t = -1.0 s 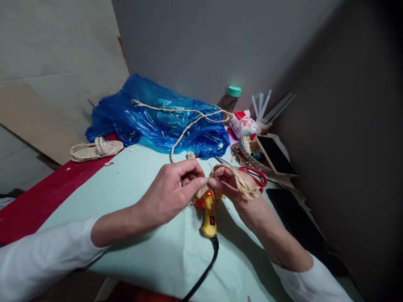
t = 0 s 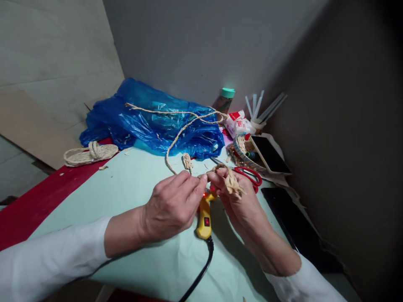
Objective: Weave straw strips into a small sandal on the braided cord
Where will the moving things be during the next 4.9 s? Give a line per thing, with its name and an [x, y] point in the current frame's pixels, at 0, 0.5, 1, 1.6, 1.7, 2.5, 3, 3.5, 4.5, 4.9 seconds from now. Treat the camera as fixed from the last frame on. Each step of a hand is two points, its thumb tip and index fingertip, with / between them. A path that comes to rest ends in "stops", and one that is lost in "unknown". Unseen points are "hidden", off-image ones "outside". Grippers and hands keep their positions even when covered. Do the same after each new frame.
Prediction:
short braided straw piece with frayed end: [220, 168] [214, 171] [210, 171] [203, 163] [203, 163] [212, 180] [221, 177] [217, 162] [226, 158] [229, 160]
left hand: [201, 193]/[208, 180] [206, 181]/[207, 175] [199, 178]/[200, 180] [193, 179]/[192, 178] [192, 180]/[194, 177] [206, 183]/[203, 188] [213, 187]/[215, 194] [205, 174]/[201, 170] [195, 181]/[198, 183] [197, 191]/[205, 191]
right hand: [207, 177]/[215, 180] [201, 185]/[209, 189] [202, 193]/[202, 180] [206, 185]/[200, 185] [205, 185]/[199, 187] [209, 182]/[206, 175] [231, 155]/[225, 172] [199, 182]/[199, 179] [205, 176]/[207, 188] [205, 179]/[207, 187]

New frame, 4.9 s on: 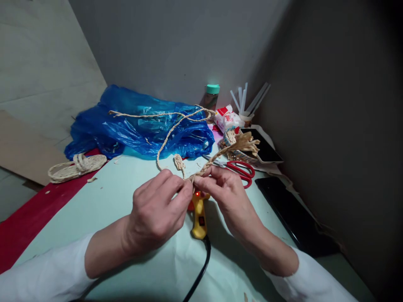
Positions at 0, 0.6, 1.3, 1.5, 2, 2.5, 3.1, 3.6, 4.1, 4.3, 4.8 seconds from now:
short braided straw piece with frayed end: [215, 156] [206, 148] [203, 151] [200, 156] [193, 156] [187, 153] [212, 177] [215, 175] stops
left hand: [188, 191]/[195, 190] [191, 190]/[201, 183] [197, 177]/[197, 175] [195, 176]/[191, 181] [191, 176]/[190, 183] [192, 174]/[191, 176] [206, 193]/[203, 208] [208, 194]/[203, 214] [203, 186]/[201, 197] [205, 187]/[192, 202] [202, 193]/[196, 205]
right hand: [193, 178]/[196, 186] [196, 171]/[198, 180] [196, 181]/[194, 178] [197, 183]/[193, 182] [191, 184]/[191, 193] [196, 184]/[187, 185] [216, 152]/[212, 171] [222, 150]/[218, 168] [227, 147]/[220, 162] [226, 148]/[221, 164] [232, 145]/[226, 160]

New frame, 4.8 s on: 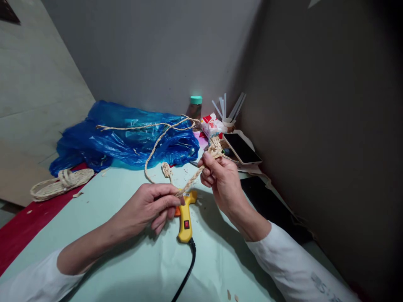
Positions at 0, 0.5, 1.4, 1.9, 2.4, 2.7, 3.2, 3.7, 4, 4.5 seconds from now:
short braided straw piece with frayed end: [194, 178] [179, 165] [157, 180] [153, 170] [159, 176] [159, 170] [152, 180] [155, 214] [166, 211] [165, 207]
left hand: [183, 197]/[178, 209] [158, 163]/[153, 177] [145, 156]/[141, 170] [128, 150]/[114, 168] [143, 149]/[142, 163] [146, 140]/[145, 146] [150, 145]/[143, 139] [166, 169]/[159, 164] [172, 163]/[176, 162] [180, 197]/[175, 209]
right hand: [204, 151]/[203, 165] [196, 160]/[199, 163] [170, 187]/[175, 193] [182, 179]/[184, 182] [172, 184]/[177, 187] [169, 185]/[170, 183] [155, 200]/[162, 211] [162, 190]/[162, 202] [166, 187]/[172, 196] [176, 175]/[182, 183]

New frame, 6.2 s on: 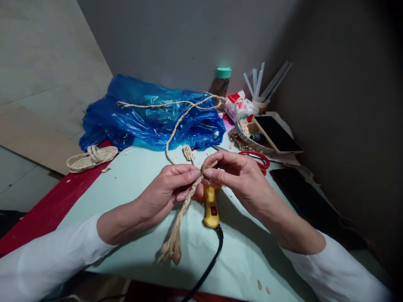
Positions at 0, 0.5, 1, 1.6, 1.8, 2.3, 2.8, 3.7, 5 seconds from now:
short braided straw piece with frayed end: [186, 203] [177, 202] [175, 202] [162, 166] [162, 165] [182, 162] [202, 166] [195, 172] [201, 183]
red-handled scissors: [247, 158] [247, 158] [247, 158] [243, 151] [246, 151] [235, 173] [251, 169] [245, 172] [247, 181]
left hand: [203, 171]/[205, 185] [201, 173]/[195, 192] [202, 170]/[201, 183] [175, 142]/[181, 151] [173, 138]/[179, 147] [196, 137]/[197, 146] [228, 144]/[228, 154] [220, 150]/[219, 163] [225, 166]/[229, 173]
right hand: [204, 171]/[204, 171] [199, 171]/[200, 172] [215, 158]/[212, 157] [246, 161]/[247, 151] [247, 156]/[245, 144] [220, 182]/[226, 168] [233, 169]/[238, 171] [237, 171]/[239, 177] [238, 180]/[245, 190]

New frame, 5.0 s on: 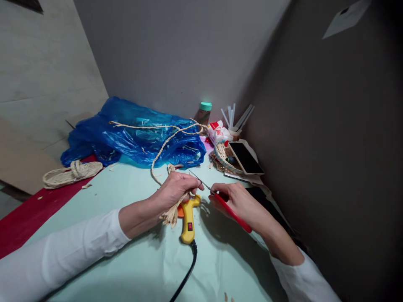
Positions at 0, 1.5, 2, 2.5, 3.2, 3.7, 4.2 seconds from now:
short braided straw piece with frayed end: [181, 200] [134, 173] [146, 191] [162, 186] [178, 171] stops
red-handled scissors: [219, 198] [219, 196] [225, 189] stops
left hand: [201, 185]/[204, 191] [145, 154]/[148, 158] [155, 164]/[161, 168] [164, 169]/[171, 167] [170, 177]/[172, 178] [173, 185]/[174, 181] [172, 191]/[174, 192]
right hand: [212, 197]/[217, 206] [203, 181]/[203, 186] [174, 182]/[173, 184] [153, 195]/[159, 206] [170, 181]/[168, 194] [170, 181]/[174, 188] [170, 182]/[168, 186]

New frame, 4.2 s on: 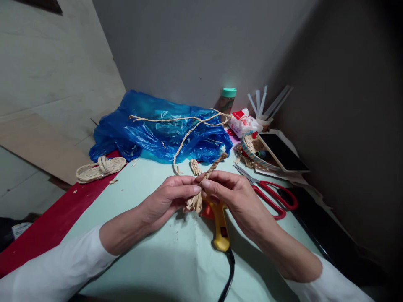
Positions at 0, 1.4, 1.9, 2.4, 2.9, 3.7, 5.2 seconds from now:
short braided straw piece with frayed end: [209, 171] [182, 150] [203, 166] [214, 176] [216, 185] [223, 186] [223, 181]
red-handled scissors: [264, 189] [268, 170] [231, 208] [233, 216] [236, 223] [239, 225] [240, 223]
left hand: [204, 192]/[205, 192] [182, 160]/[186, 166] [195, 181]/[201, 182] [203, 192]/[207, 196] [209, 199]/[206, 211] [214, 202]/[209, 213] [215, 201]/[211, 216]
right hand: [202, 181]/[199, 185] [266, 176]/[264, 163] [217, 217]/[220, 203] [220, 222]/[222, 216] [228, 220]/[233, 236] [231, 220]/[236, 234] [227, 222]/[235, 230]

